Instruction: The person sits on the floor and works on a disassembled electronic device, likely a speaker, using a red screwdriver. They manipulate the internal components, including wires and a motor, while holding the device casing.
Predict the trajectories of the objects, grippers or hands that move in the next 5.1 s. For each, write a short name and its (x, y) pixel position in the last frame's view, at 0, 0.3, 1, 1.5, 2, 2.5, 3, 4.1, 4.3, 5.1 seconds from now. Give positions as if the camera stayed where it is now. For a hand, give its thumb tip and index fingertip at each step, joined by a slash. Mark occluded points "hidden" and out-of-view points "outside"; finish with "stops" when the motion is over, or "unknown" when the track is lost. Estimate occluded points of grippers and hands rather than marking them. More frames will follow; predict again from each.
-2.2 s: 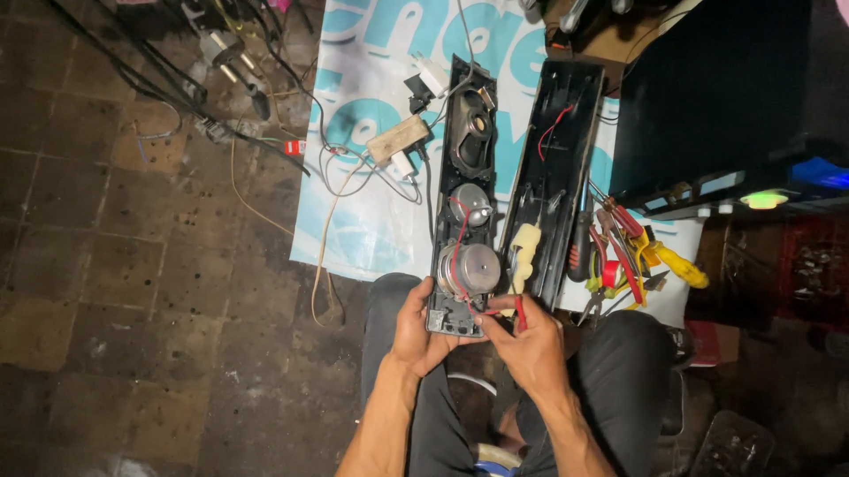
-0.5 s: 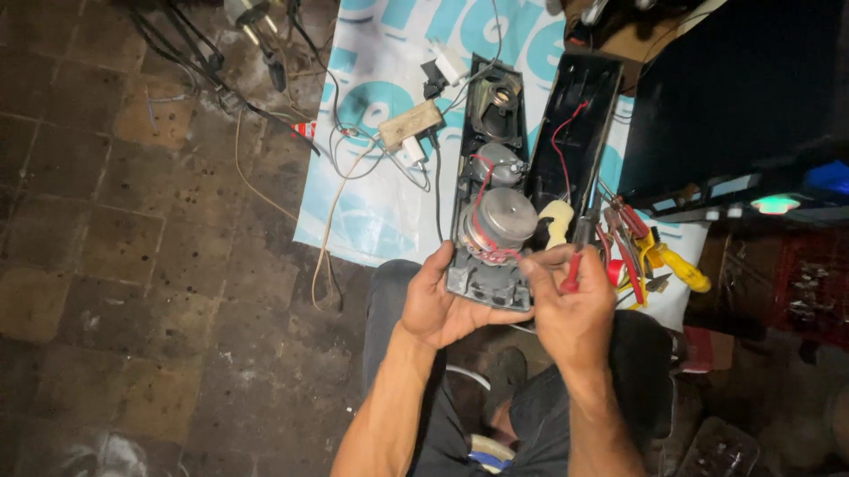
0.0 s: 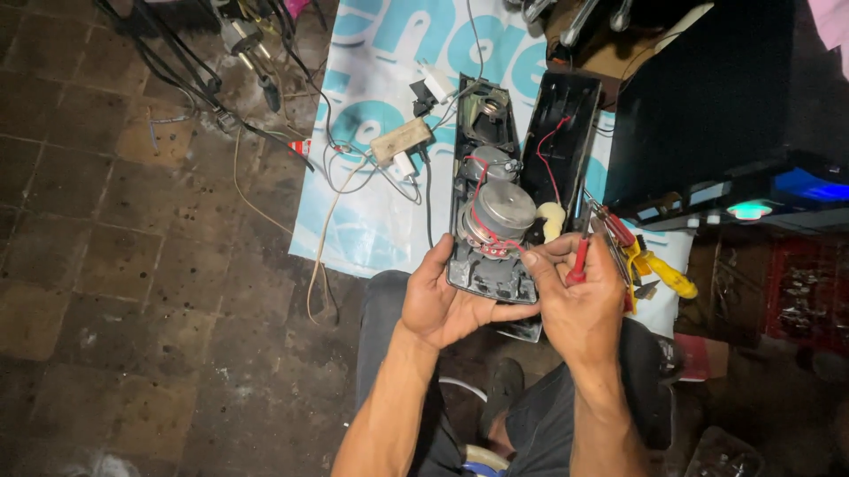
dark red screwdriver: (581, 252) (578, 257) (583, 253) (582, 277) (587, 282) (555, 284) (550, 293) (535, 290) (543, 292) (567, 251)
left hand: (449, 234)/(514, 228) (447, 238)/(513, 235) (449, 238)/(514, 235) (451, 236)/(522, 235) (462, 253)/(521, 251) (463, 251)/(525, 255) (478, 260)/(533, 264) (473, 257)/(534, 265) (466, 257)/(530, 263) (438, 233)/(512, 223)
right hand: (530, 253)/(549, 251) (532, 263)/(548, 256) (537, 256)/(553, 251) (516, 281)/(539, 275) (536, 278)/(544, 272) (559, 296)/(553, 281) (551, 305)/(547, 289) (544, 301)/(537, 289) (549, 304)/(548, 289) (581, 265)/(572, 249)

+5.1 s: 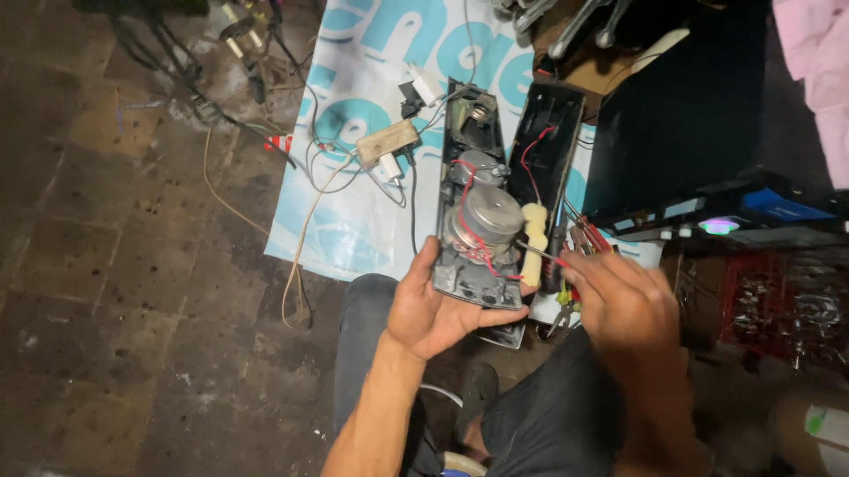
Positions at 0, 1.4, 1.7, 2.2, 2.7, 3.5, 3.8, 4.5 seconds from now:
speaker front panel with drivers: (479, 196) (465, 179) (461, 191) (443, 195) (434, 194) stops
dark red screwdriver: (558, 261) (637, 264) (598, 275) hidden hidden (592, 272) stops
red and clear handled screwdriver: hidden hidden hidden hidden hidden (613, 226) (543, 236) (471, 231)
left hand: (432, 239)/(505, 232) (380, 237)/(437, 221) (384, 265)/(424, 250) (372, 271)/(407, 265) (362, 265)/(410, 258) (360, 269)/(405, 255) (363, 269)/(410, 256) (354, 268)/(400, 258)
right hand: (572, 276)/(563, 259) (658, 274)/(655, 257) (616, 289)/(610, 284) (561, 241)/(558, 232) (546, 246)/(547, 229) (618, 234)/(619, 216) (551, 244)/(542, 228) (468, 240)/(467, 220)

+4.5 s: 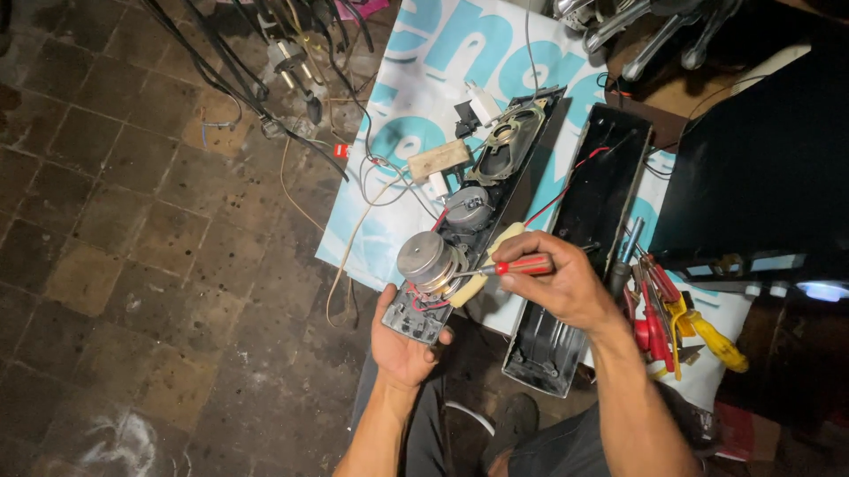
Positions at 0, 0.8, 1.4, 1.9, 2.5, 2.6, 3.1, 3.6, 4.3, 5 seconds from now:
red and clear handled screwdriver: (505, 268) (504, 268) (502, 266) (494, 253) (490, 249) (492, 248) (499, 253) (524, 258) (522, 256) (492, 241)
left hand: (388, 287)/(431, 284) (385, 286)/(430, 282) (385, 284)/(429, 282) (386, 284)/(444, 269) (389, 283)/(442, 268) (388, 283)/(439, 265) (390, 286)/(456, 272) (393, 280)/(467, 268) (397, 285)/(458, 278) (387, 280)/(449, 263)
right hand: (500, 277)/(502, 255) (492, 277)/(503, 260) (484, 274)/(495, 259) (477, 260)/(485, 244) (479, 257)/(483, 245) (480, 257)/(484, 244) (489, 257)/(494, 252) (512, 260)/(523, 253) (503, 264)/(518, 251) (478, 246)/(483, 236)

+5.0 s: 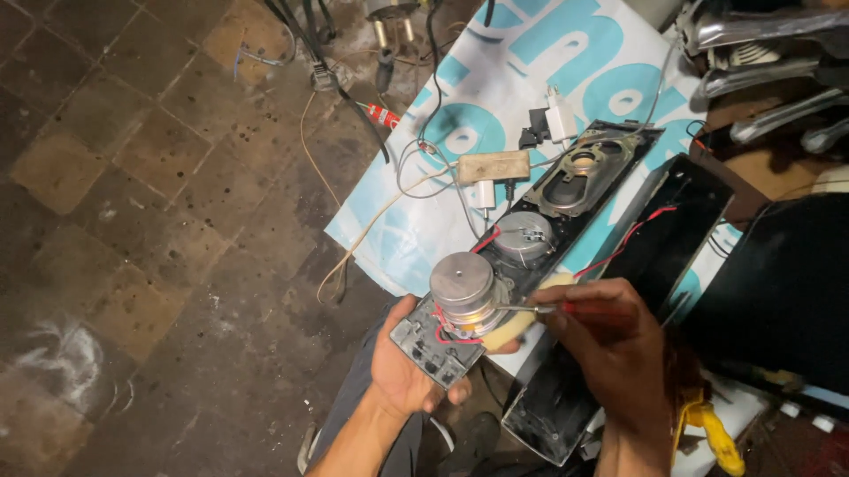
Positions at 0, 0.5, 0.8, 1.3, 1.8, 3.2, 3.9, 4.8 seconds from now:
speaker front panel with drivers: (521, 248) (517, 240) (511, 237) (514, 235) (510, 231) (514, 233) (514, 232) (518, 240)
left hand: (413, 299)/(490, 301) (408, 292)/(482, 296) (406, 295)/(478, 297) (411, 294)/(471, 287) (407, 293)/(467, 288) (414, 288)/(476, 287) (413, 289)/(478, 292) (413, 294)/(484, 299)

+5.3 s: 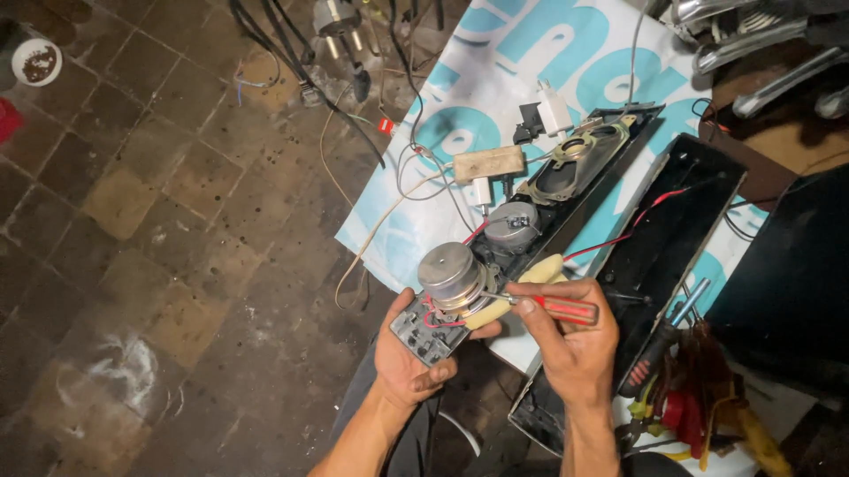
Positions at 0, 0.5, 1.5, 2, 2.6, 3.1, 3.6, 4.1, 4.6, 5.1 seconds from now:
speaker front panel with drivers: (511, 236) (513, 240) (516, 244) (515, 244) (517, 245) (520, 247) (532, 265) (548, 270) (556, 260) (566, 262)
red and clear handled screwdriver: (541, 305) (546, 316) (551, 320) (551, 319) (552, 320) (614, 351) (566, 464) (480, 456) (487, 426) (473, 408)
left hand: (408, 289)/(481, 296) (411, 295)/(466, 297) (416, 298)/(486, 302) (415, 297)/(487, 298) (415, 299)/(480, 301) (420, 301)/(493, 306) (455, 319)/(519, 354) (492, 342)/(524, 351) (492, 366)/(504, 375) (513, 374)/(549, 340)
right hand: (525, 300)/(540, 296) (530, 317)/(553, 310) (533, 317)/(556, 315) (535, 318)/(554, 313) (537, 322)/(555, 315) (611, 352)/(627, 347) (554, 462)/(577, 457) (460, 434)/(485, 424) (474, 405)/(494, 393) (455, 380)/(484, 372)

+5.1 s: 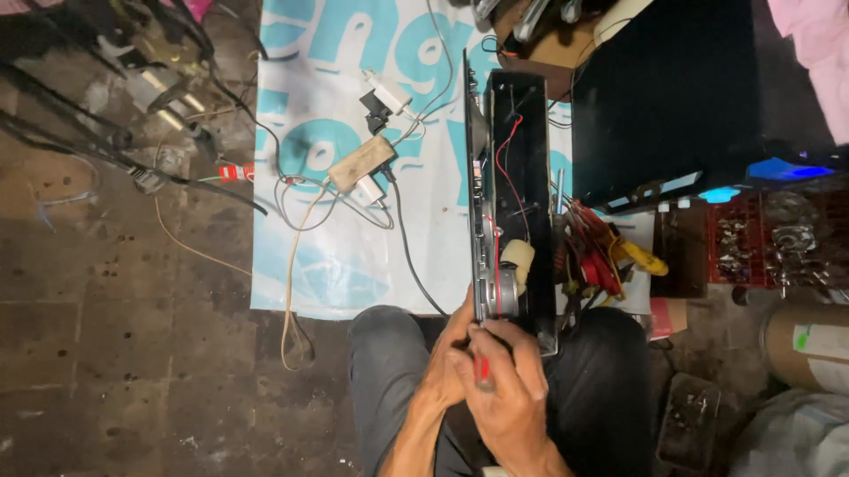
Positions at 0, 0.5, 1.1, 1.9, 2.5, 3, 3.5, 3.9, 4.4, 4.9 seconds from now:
speaker front panel with drivers: (482, 209) (489, 207) (484, 207) (479, 210) (477, 210) (477, 211) (478, 210) (477, 213) (480, 218) (479, 226)
red and clear handled screwdriver: (482, 363) (476, 353) (483, 347) (481, 347) (476, 343) (479, 344) (476, 343) (480, 363) (523, 395) (544, 389)
left hand: (495, 317)/(502, 275) (507, 306)/(517, 286) (497, 319)/(505, 311) (492, 336)/(482, 301) (485, 326)/(488, 334) (487, 324)/(482, 347) (483, 331)/(477, 348) (490, 324)/(506, 297) (490, 360)/(497, 295) (489, 357)/(486, 299)
right hand: (454, 352)/(473, 331) (450, 338)/(467, 320) (460, 334)/(475, 315) (461, 330)/(473, 314) (458, 326)/(469, 311) (461, 327)/(470, 312) (457, 327)/(468, 311) (460, 345)/(472, 329) (500, 382)/(508, 367) (532, 388)/(534, 368)

